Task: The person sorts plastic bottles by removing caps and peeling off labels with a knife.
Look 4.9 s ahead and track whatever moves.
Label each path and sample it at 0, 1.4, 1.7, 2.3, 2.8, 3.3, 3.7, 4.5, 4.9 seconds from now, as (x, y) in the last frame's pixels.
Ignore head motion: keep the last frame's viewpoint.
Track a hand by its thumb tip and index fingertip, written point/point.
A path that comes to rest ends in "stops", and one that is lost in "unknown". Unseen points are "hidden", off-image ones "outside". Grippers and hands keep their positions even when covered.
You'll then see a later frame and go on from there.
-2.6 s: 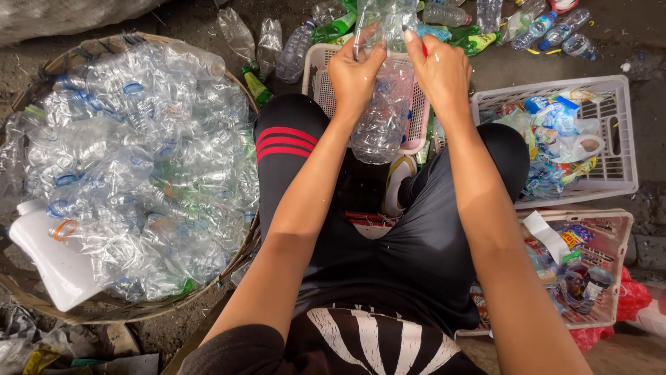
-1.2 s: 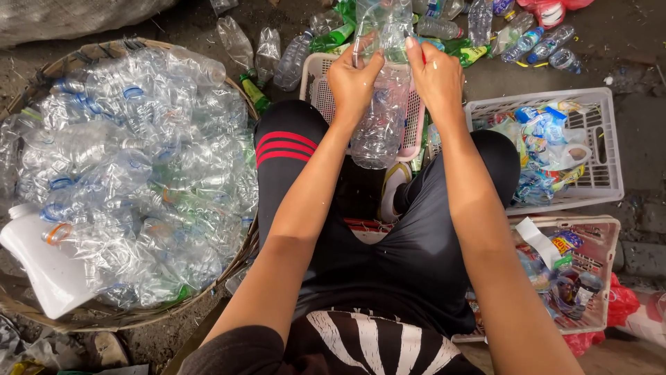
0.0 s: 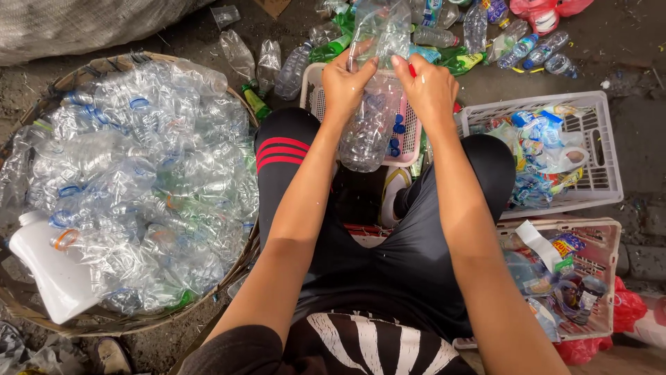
large clear plastic bottle: (377, 85) (367, 70) (374, 76) (383, 105) (384, 102) (372, 75) (399, 61) (371, 54) (377, 8)
red utility knife: (412, 70) (458, 62) (419, 79) (422, 86) (429, 96) (413, 111) (432, 96) (396, 132) (406, 123)
left hand: (377, 66)/(372, 48) (370, 55)/(360, 32) (372, 61)/(364, 39) (385, 61)/(375, 37) (387, 68)/(369, 39) (365, 53)/(353, 69) (394, 75)/(376, 68) (362, 55)/(350, 78) (357, 58)/(356, 72)
right hand: (404, 56)/(420, 82) (435, 59)/(458, 40) (419, 59)/(420, 64) (394, 82)/(399, 64) (409, 66)/(420, 60) (385, 85)/(392, 80) (408, 67)/(413, 66) (375, 107)/(386, 99) (392, 96)/(397, 91)

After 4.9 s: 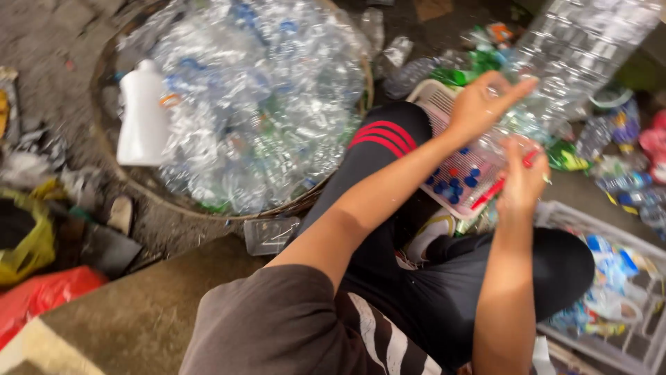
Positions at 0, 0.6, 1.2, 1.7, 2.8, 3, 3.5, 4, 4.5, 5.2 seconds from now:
large clear plastic bottle: (567, 60) (377, 47) (106, 57) (143, 23) hidden hidden hidden hidden hidden hidden
red utility knife: (512, 175) (504, 179) (514, 165) (519, 163) (642, 193) (646, 201) (613, 175) (580, 143) (586, 159) (594, 176)
small clear bottle with blue cap: (624, 182) (624, 182) (624, 182) (624, 182) (624, 182) (624, 182) (624, 182) (624, 182) (624, 182) (617, 136)
left hand: (526, 93)/(505, 104) (383, 60)/(387, 42) (152, 94)/(147, 60) (152, 55)/(116, 14) (189, 65)/(172, 16) (232, 85)/(219, 43) (462, 120)/(474, 95) (492, 167)/(507, 143) (461, 161)/(474, 139) (455, 159)/(468, 139)
right hand: (517, 144)/(522, 143) (527, 138)/(518, 137) (536, 137)/(537, 132) (549, 133)/(535, 132) outside outside (617, 177)/(619, 174) (581, 146)/(587, 147) (590, 159)/(591, 159) (591, 179)/(588, 178)

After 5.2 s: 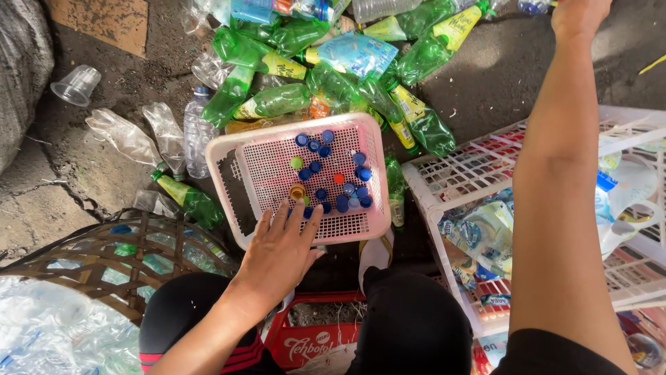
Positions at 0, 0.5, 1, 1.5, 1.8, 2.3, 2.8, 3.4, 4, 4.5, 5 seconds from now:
red utility knife: (567, 1) (587, 18) (459, 210) outside outside outside outside outside outside outside outside
small clear bottle with blue cap: (535, 5) (566, 8) (396, 144) (237, 302) (225, 340) (236, 321) (209, 350) outside outside outside outside
blue-green bottle label: hidden hidden (397, 130) (215, 323) (199, 370) (203, 350) outside outside outside outside hidden
left hand: (317, 249)/(316, 206) (318, 251)/(318, 208) (287, 202)/(273, 160) outside/(208, 248) outside/(205, 301) outside/(145, 265) outside/(119, 301) outside outside outside outside
right hand: outside/(564, 0) (585, 27)/(586, 25) (474, 230)/(466, 204) outside outside outside outside outside outside outside outside

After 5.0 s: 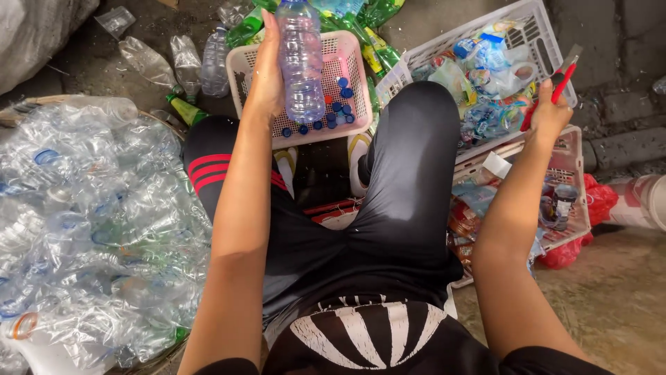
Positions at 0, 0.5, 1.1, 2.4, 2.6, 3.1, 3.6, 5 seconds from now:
red utility knife: (556, 85) (507, 66) (351, 10) (368, 5) (371, 6) (333, 24) (363, 8) (340, 20)
small clear bottle with blue cap: (302, 60) (299, 62) (303, 54) (326, 36) (327, 35) (287, 17) outside outside
left hand: (264, 19)/(310, 22) (262, 24)/(307, 30) (274, 24)/(298, 19) (312, 39)/(315, 56) (323, 41)/(320, 53) (283, 26)/(288, 41) (313, 31)/(309, 44) (279, 24)/(293, 27)
right hand: (548, 79)/(542, 84) (497, 72)/(501, 71) (326, 33)/(326, 17) (328, 20)/(336, 20) (332, 20)/(339, 23) (305, 44)/(306, 45) (331, 15)/(336, 31) (318, 25)/(315, 21)

